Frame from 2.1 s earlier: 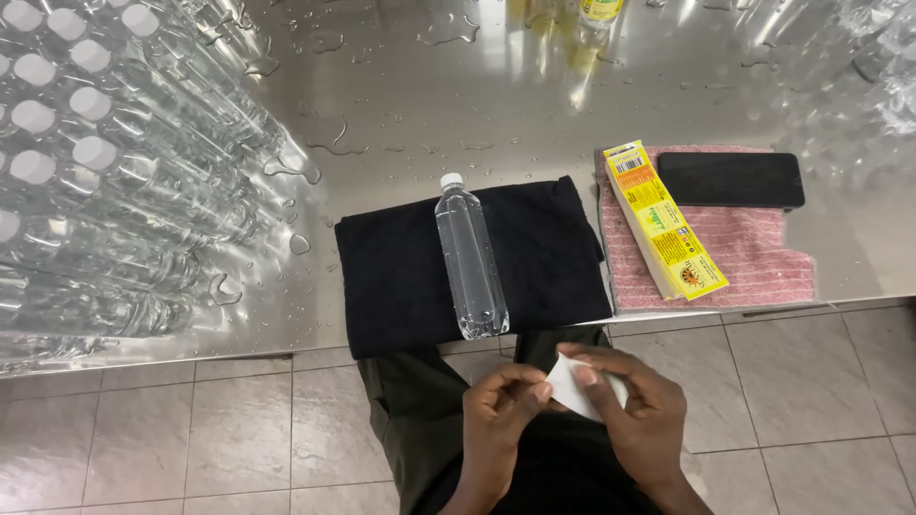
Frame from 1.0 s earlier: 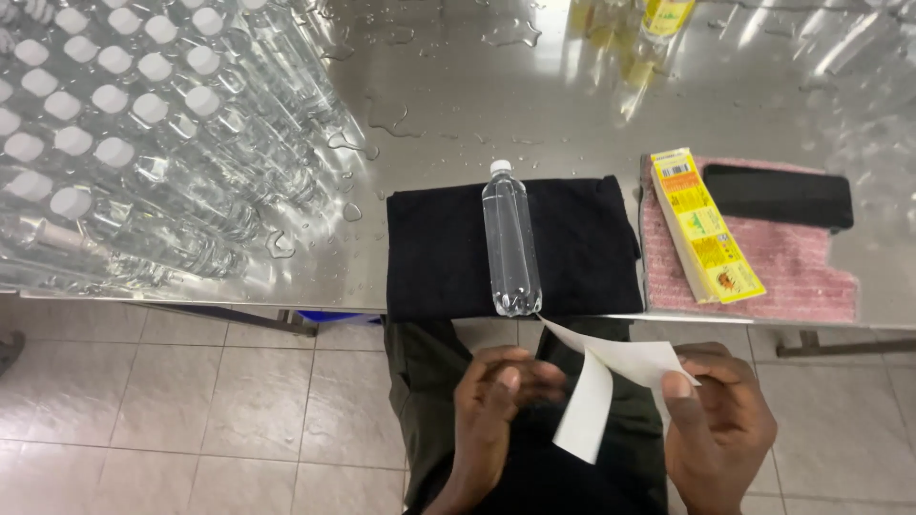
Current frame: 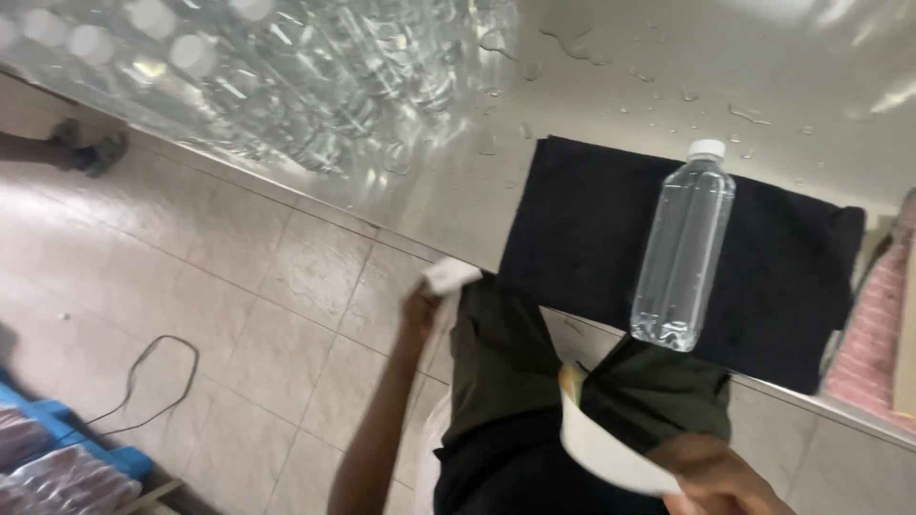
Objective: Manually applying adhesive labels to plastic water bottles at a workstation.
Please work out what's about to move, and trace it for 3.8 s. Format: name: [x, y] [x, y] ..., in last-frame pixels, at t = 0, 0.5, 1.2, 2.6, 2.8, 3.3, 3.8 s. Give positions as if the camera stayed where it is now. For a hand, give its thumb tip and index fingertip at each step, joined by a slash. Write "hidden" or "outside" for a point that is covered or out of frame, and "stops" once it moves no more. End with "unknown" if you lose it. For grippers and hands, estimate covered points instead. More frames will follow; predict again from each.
yellow adhesive label: [604, 449] [686, 442] outside [706, 291] [696, 293] [694, 291] [688, 283]
left hand: [426, 277]/[435, 272] [428, 214]/[422, 200] outside/[700, 497] [671, 273]/[654, 237] [669, 275]/[646, 237] [665, 268]/[648, 247] [664, 271]/[646, 234]
right hand: [681, 501]/[674, 479] outside outside [730, 298]/[736, 290] [717, 304]/[725, 292] [714, 305]/[723, 293] [669, 314]/[694, 293]

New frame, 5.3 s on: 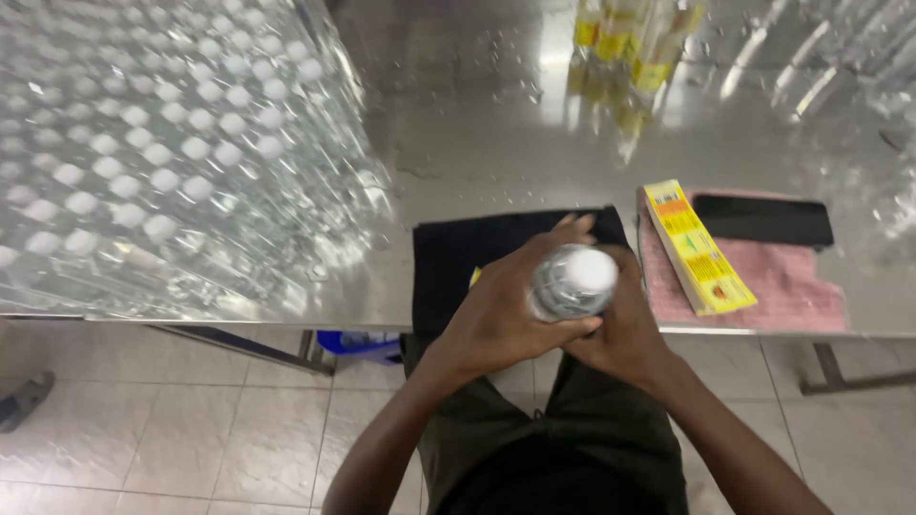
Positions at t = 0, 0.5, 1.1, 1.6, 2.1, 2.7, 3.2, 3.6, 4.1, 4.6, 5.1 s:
clear water bottle with white cap: [570, 286] [649, 300] [600, 304] [697, 49] [678, 44] [683, 31] [675, 50] stops
clear water bottle with white cap: hidden hidden hidden hidden hidden hidden [336, 106] [333, 112] [432, 113] [543, 257] [527, 274]
yellow adhesive label: [478, 278] [568, 257] [540, 301] [675, 90] [663, 77] [673, 61] [675, 64] stops
left hand: [604, 329]/[590, 233] [573, 311]/[553, 259] [560, 333]/[534, 282] [529, 292]/[499, 243] [531, 295]/[495, 245] [530, 289]/[492, 241] [530, 282]/[485, 244] [526, 281]/[481, 246] [519, 288]/[486, 256] [479, 281]/[461, 254] [469, 277]/[456, 250]
right hand: [545, 328]/[587, 252] [584, 321]/[634, 263] [574, 339]/[576, 258] [669, 101]/[708, 58] [650, 78]/[688, 54] [667, 52]/[704, 28] unknown

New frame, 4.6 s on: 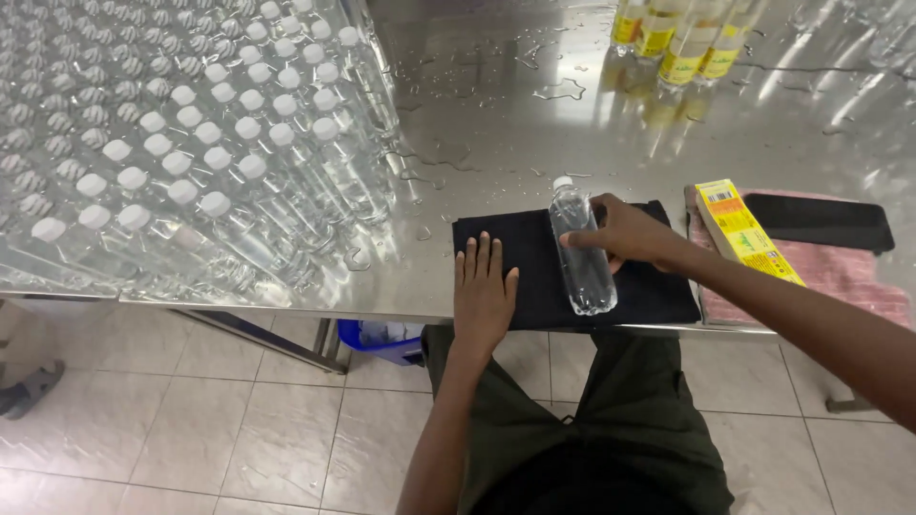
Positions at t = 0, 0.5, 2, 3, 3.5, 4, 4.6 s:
yellow adhesive label: [744, 237] [744, 237] [744, 237] [744, 237] [744, 237] [744, 237] [753, 275]
left hand: [517, 270]/[498, 244] [507, 266]/[492, 240] [484, 276]/[486, 249] [524, 303]/[491, 261] [522, 300]/[489, 264] [519, 302]/[488, 266] [517, 328]/[537, 305]
right hand: [559, 239]/[590, 209] [598, 273]/[612, 238] [570, 307]/[587, 272] [618, 339]/[630, 287] [633, 337]/[647, 321] [690, 330]/[650, 316] [843, 322]/[817, 316]

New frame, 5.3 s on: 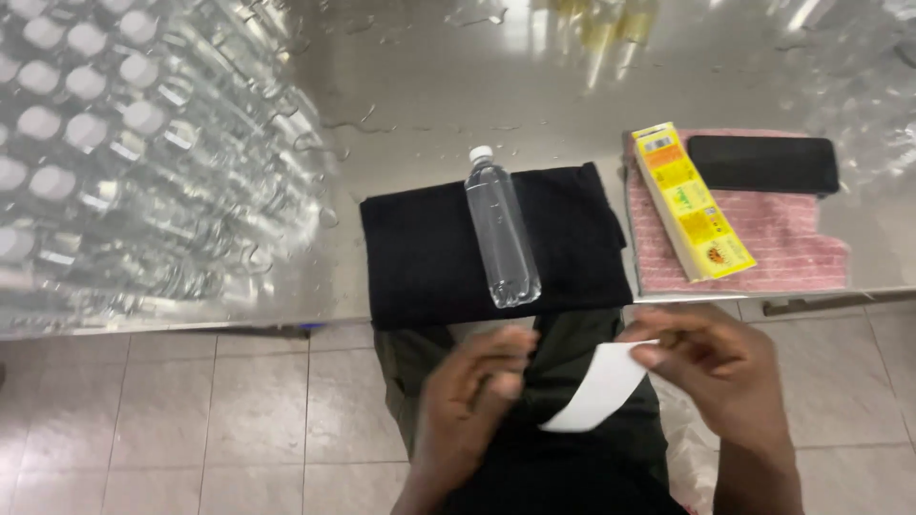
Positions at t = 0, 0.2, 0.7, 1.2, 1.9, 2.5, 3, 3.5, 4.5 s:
yellow adhesive label: [604, 383] [567, 395] [563, 370] [568, 352] [548, 394] [557, 406] [528, 376] [591, 426] [503, 367]
white label backing strip: [604, 386] [565, 400] [560, 373] [582, 347] [589, 439] [458, 390] [410, 372] hidden hidden
left hand: [506, 373]/[512, 332] [546, 364]/[549, 349] [535, 365]/[529, 351] [522, 360]/[515, 352] [556, 388]/[546, 353] [536, 454]/[547, 404] [359, 372]/[369, 353] [326, 323]/[323, 320] [496, 426]/[466, 381]
right hand: [639, 357]/[645, 320] [578, 362]/[574, 326] [549, 375]/[548, 342] [618, 353]/[619, 348] [597, 389]/[595, 376] [554, 438]/[546, 435] [594, 385]/[596, 376] [682, 416]/[639, 401] outside/[527, 435]

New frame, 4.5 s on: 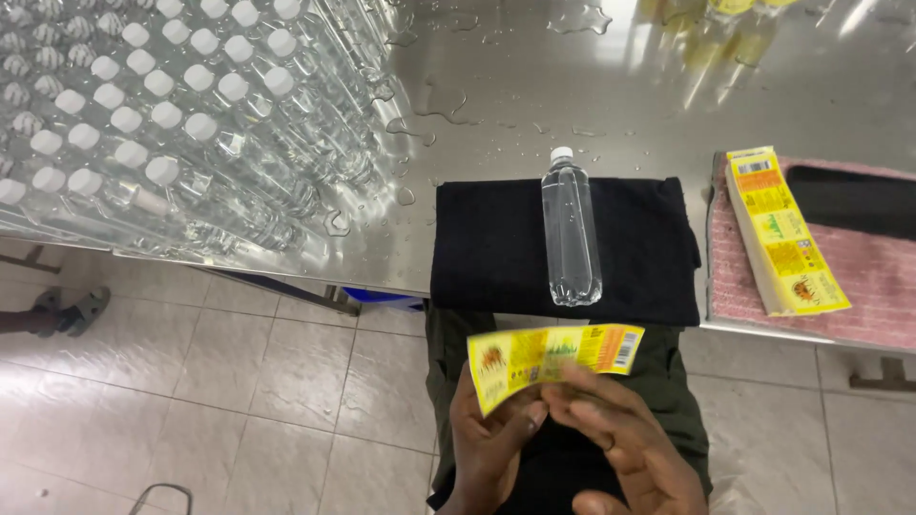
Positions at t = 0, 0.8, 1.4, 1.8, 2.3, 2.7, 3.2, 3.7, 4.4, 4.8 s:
clear water bottle with white cap: [571, 229] [571, 229] [571, 229] [571, 229] [571, 229] [578, 229] [532, 273] [532, 312] [663, 273] [638, 369]
yellow adhesive label: [555, 355] [597, 306] [588, 283] [589, 283] [587, 281] [591, 266] [584, 309] [588, 349] [542, 251] [562, 306]
left hand: [540, 407]/[516, 361] [556, 298]/[540, 285] [555, 261]/[538, 246] [555, 261]/[541, 245] [555, 261]/[543, 245] [568, 264]/[550, 240] [517, 255]/[499, 206] [562, 324]/[511, 259] [650, 379]/[558, 305] [575, 370]/[554, 305]
right hand: [580, 495]/[572, 415] [619, 303]/[635, 287] [607, 275]/[622, 261] [609, 277]/[623, 261] [603, 271]/[617, 262] [584, 296]/[617, 261] [588, 346]/[619, 271] [547, 367]/[608, 286] [592, 307]/[645, 249] [580, 388]/[642, 319]

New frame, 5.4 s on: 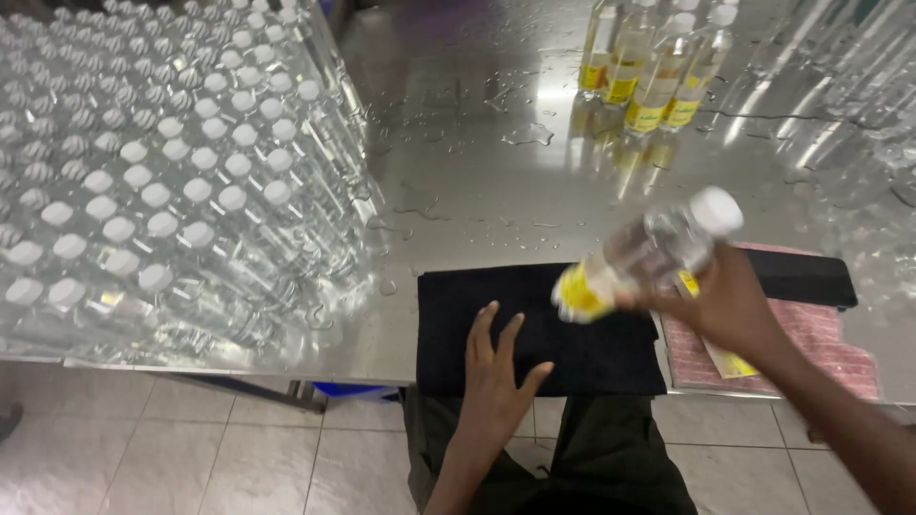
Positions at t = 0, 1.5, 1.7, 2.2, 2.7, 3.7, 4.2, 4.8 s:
clear water bottle with white cap: [647, 257] [598, 91] [608, 70] [614, 83] [621, 96] stops
clear water bottle with white cap: [331, 139] [331, 139] [331, 139] [331, 139] [327, 135] [550, 319] [525, 345] [530, 336]
yellow adhesive label: [584, 290] [604, 128] [594, 108] [617, 110] stops
left hand: [549, 362]/[525, 318] [527, 339]/[495, 304] [528, 340]/[496, 305] [527, 340]/[496, 306] [516, 337]/[487, 305] [484, 331]/[470, 300] [443, 337]/[441, 304] [475, 332]/[467, 297]
right hand: [621, 300]/[634, 245] [574, 96]/[609, 56] [593, 80]/[650, 3] [622, 74]/[634, 1] [334, 160]/[340, 107] [530, 320]/[564, 268] [552, 331]/[554, 294] [516, 345]/[534, 285]

